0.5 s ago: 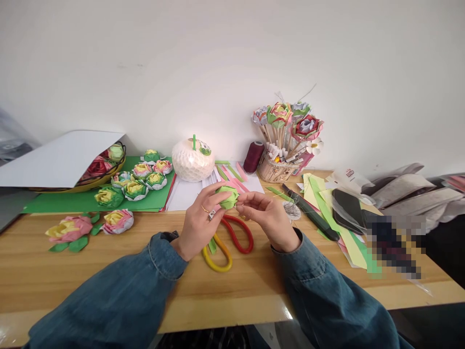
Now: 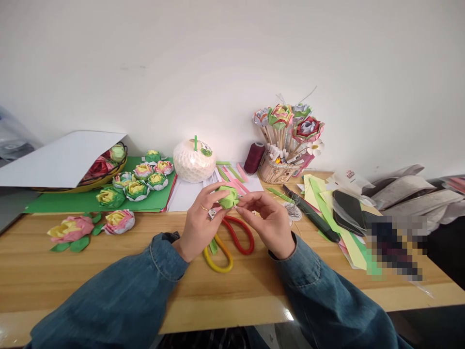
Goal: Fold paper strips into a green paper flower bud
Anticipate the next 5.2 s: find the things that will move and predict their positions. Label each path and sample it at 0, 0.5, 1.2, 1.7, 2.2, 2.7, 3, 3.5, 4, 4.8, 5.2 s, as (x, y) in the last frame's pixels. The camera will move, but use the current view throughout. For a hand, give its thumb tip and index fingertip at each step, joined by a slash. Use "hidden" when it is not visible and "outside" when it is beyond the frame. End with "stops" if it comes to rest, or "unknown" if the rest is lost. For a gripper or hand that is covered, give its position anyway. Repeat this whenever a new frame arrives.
left hand: (227, 210)/(231, 193) (226, 211)/(231, 195) (232, 212)/(232, 197) (232, 213)/(233, 196) (230, 212)/(231, 197) (230, 211)/(233, 197) (229, 213)/(234, 197) (231, 213)/(238, 200) stops
right hand: (237, 209)/(240, 203) (236, 212)/(237, 206) (242, 209)/(237, 210) (244, 206)/(237, 204) (240, 208)/(238, 208) (243, 203)/(242, 215) (241, 209)/(239, 212) (240, 211)/(241, 214) (239, 209)/(238, 210) (239, 207)/(239, 206) (240, 207)/(241, 212)

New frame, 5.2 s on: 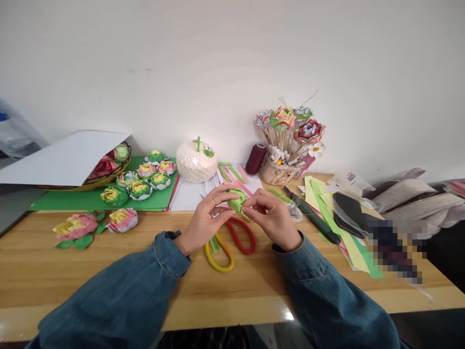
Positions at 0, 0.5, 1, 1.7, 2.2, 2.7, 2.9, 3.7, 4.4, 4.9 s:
green paper flower bud: (237, 202) (236, 200) (230, 195) (230, 195) (234, 199) stops
left hand: (233, 212)/(241, 199) (233, 210)/(239, 198) (231, 206)/(226, 191) (233, 207)/(226, 189) (233, 212)/(226, 185) (226, 212)/(237, 197) (229, 213)/(226, 185) (234, 210)/(233, 187) (228, 202)/(230, 184) (232, 204)/(231, 187)
right hand: (242, 207)/(243, 212) (242, 205)/(241, 210) (249, 207)/(240, 196) (245, 211)/(236, 204) (244, 210)/(244, 211) (235, 214)/(242, 209) (239, 213)/(244, 211) (247, 215)/(248, 204) (241, 211)/(237, 210) (246, 210)/(240, 210)

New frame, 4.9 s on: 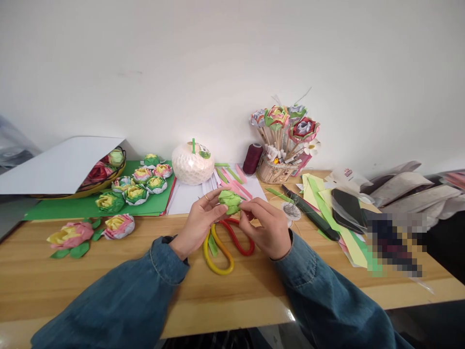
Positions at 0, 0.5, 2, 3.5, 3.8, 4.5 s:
right hand: (244, 211)/(237, 212) (239, 210)/(237, 219) (236, 218)/(240, 216) (232, 218)/(237, 221) (235, 213)/(234, 216) (240, 210)/(233, 202)

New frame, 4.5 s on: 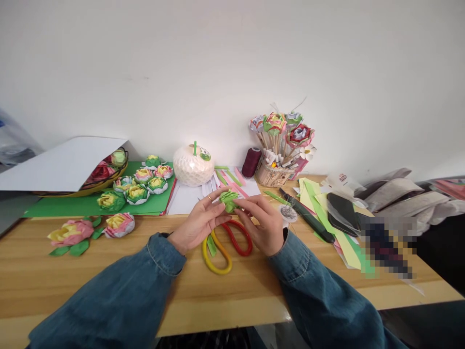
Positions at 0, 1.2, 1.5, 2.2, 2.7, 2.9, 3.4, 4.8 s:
left hand: (226, 206)/(229, 187) (229, 209)/(227, 184) (230, 211)/(227, 185) (230, 214)/(229, 186) stops
right hand: (239, 210)/(232, 202) (239, 207)/(240, 206) (239, 207)/(238, 206) (239, 207)/(237, 206) (240, 211)/(239, 215) stops

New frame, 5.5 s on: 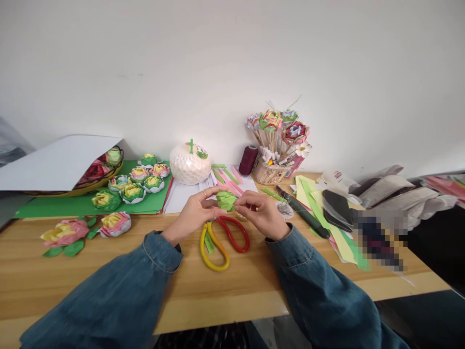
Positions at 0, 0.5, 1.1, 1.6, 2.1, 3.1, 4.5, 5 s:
left hand: (227, 213)/(229, 189) (228, 213)/(228, 190) (224, 203)/(221, 183) (218, 194)/(227, 182) (219, 196)/(227, 182) (230, 211)/(230, 186) stops
right hand: (235, 207)/(235, 211) (235, 206)/(236, 209) (241, 200)/(235, 194) (235, 204)/(235, 206) (234, 206)/(236, 209) stops

